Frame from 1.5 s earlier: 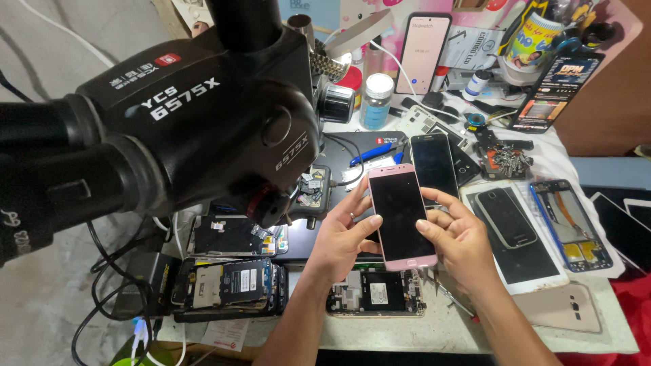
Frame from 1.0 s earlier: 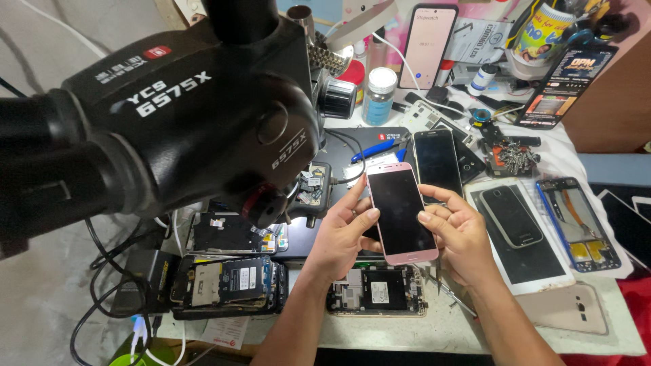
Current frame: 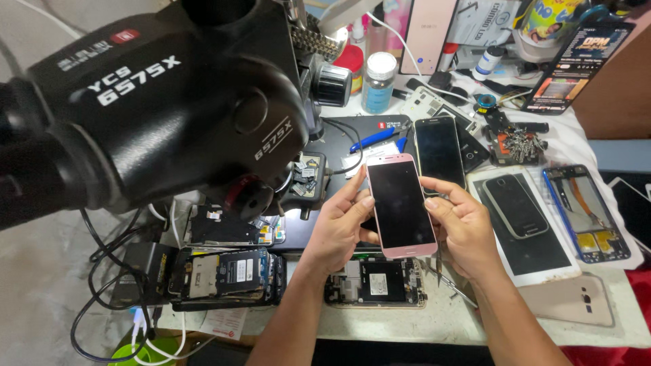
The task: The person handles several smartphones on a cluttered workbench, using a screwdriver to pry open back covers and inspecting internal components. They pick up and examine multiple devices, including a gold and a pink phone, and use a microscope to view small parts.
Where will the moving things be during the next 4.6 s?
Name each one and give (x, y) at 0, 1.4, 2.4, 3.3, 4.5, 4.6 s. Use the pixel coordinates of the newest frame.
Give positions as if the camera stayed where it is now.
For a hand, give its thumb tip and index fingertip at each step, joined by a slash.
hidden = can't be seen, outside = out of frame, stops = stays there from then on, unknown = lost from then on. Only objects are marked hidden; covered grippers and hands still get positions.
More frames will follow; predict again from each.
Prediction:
right hand: (430, 203)/(421, 182) (417, 212)/(420, 178) (418, 212)/(421, 181) (419, 207)/(421, 184) (420, 214)/(426, 180) (419, 216)/(426, 181)

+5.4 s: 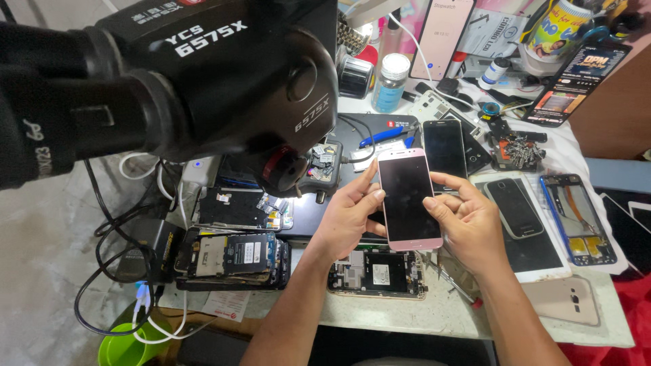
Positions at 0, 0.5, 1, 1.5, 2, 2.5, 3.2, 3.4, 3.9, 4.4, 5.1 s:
pink smartphone: (409, 199) (419, 202) (454, 148) (448, 151) (454, 147) (450, 146) (523, 74) (482, 108) (446, 140) (450, 152) (450, 152)
gold smartphone without back cover: (439, 110) (439, 110) (439, 110) (439, 110) (439, 110) (439, 110) (439, 110) (439, 110) (439, 110) (446, 101) (472, 83)
left hand: (381, 192)/(379, 158) (390, 198)/(386, 160) (393, 202)/(398, 184) (395, 205)/(400, 193) stops
right hand: (428, 202)/(430, 175) (437, 209)/(430, 193) (461, 151)/(465, 141) (435, 165)/(471, 142) (442, 154)/(457, 151) (433, 154)/(452, 157) (505, 81)/(507, 72) (470, 116)/(481, 106) (434, 143)/(459, 129) (462, 118)/(472, 110) (482, 89)/(489, 86)

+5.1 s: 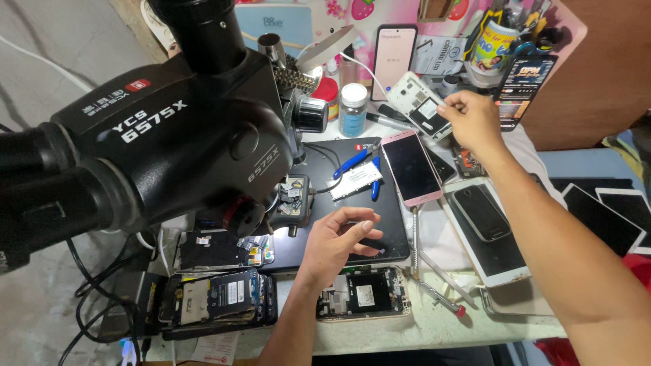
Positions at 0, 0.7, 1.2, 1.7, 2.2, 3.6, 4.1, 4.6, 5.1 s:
gold smartphone without back cover: (420, 106) (384, 228) (387, 227) (393, 230) (415, 244) (392, 238) (432, 183) (444, 143) (455, 156)
left hand: (368, 223)/(373, 215) (366, 223)/(375, 207) (363, 223)/(373, 202) (370, 235)/(372, 203) (346, 221)/(370, 225) (362, 232)/(373, 215) stops
right hand: (435, 106)/(442, 102) (409, 236)/(404, 231) (415, 239)/(406, 228) (381, 274)/(398, 226) (449, 234)/(382, 242) (382, 271)/(386, 227) (444, 183)/(441, 169) (444, 139)/(448, 131) (472, 202)/(484, 186)

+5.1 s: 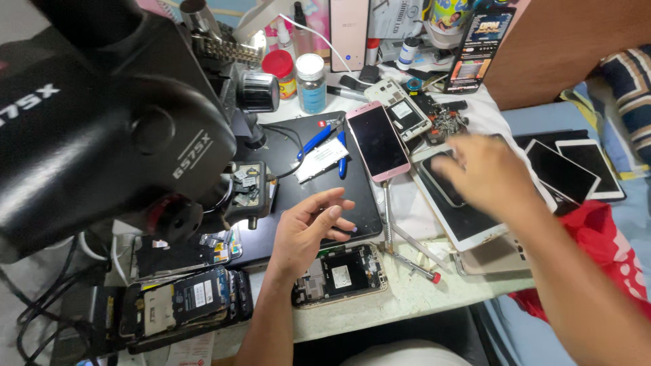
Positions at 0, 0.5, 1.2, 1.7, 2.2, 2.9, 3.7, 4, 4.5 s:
small black phone: (446, 179) (443, 161) (403, 107) stops
white tablet with gold back: (459, 199) (459, 199) (459, 199) (459, 199) (457, 194) (475, 195) (396, 225) (368, 218) (360, 198)
left hand: (335, 209)/(342, 190) (335, 208)/(342, 191) (335, 208)/(341, 191) (335, 210)/(341, 191) (334, 211)/(341, 193) (334, 210)/(340, 192) (343, 217)/(329, 183) (328, 225)/(314, 196) (312, 221)/(300, 201)
right hand: (439, 167)/(451, 150) (439, 176)/(452, 157) (414, 122)/(423, 102) (453, 237)/(489, 202) (434, 240)/(482, 195) (464, 246)/(507, 201) (453, 211)/(392, 220) (450, 203)/(414, 216) (441, 179)/(396, 194)

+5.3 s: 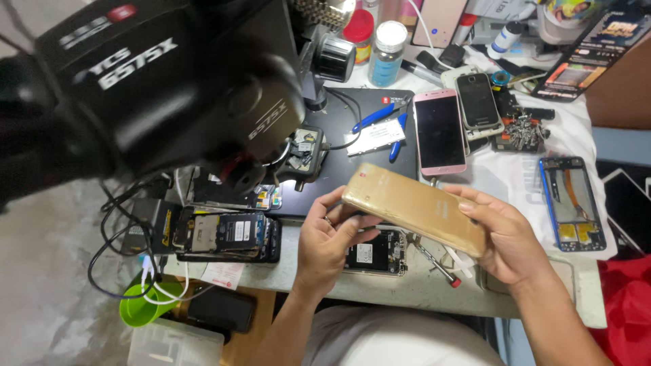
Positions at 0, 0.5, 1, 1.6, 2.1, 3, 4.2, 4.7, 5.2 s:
white tablet with gold back: (415, 208) (403, 237) (355, 262) (344, 239) (345, 236) (346, 250) (409, 241) (395, 252) (375, 253)
small thin metal pry blade: hidden hidden hidden (437, 226) (429, 232) (444, 220) (467, 206) (462, 205) (435, 210)
left hand: (356, 218)/(350, 190) (347, 260)/(343, 243) (338, 262)/(348, 236) (332, 230)/(335, 216) (331, 229)/(334, 216) (335, 240)/(336, 209) (392, 279)/(396, 231) (390, 247)/(368, 193) (352, 227)/(411, 230)
right hand: (467, 206)/(447, 193) (493, 209)/(438, 225) (405, 229)/(398, 247) (440, 232)/(443, 225) (433, 238)/(437, 231) (446, 224)/(451, 224) (477, 206)/(472, 204) (481, 201)/(474, 200) (457, 209)/(450, 206)

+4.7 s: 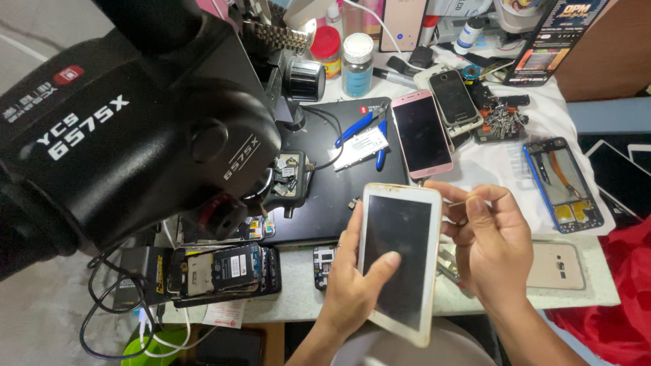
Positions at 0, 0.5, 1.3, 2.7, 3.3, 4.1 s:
white tablet with gold back: (399, 262) (378, 267) (384, 261) (391, 274) (378, 263) (371, 230)
small thin metal pry blade: (458, 203) (431, 213) (421, 222) (434, 236) (413, 243) (447, 220)
left hand: (392, 258)/(361, 205) (351, 243)/(411, 236) (368, 246)/(399, 232) (375, 275)/(381, 245) (362, 252)/(382, 241) (348, 226)/(352, 202)
right hand: (476, 197)/(469, 197) (453, 209)/(445, 207) (433, 217)/(435, 210) (450, 232)/(452, 226) (426, 245)/(428, 235) (454, 226)/(454, 217)

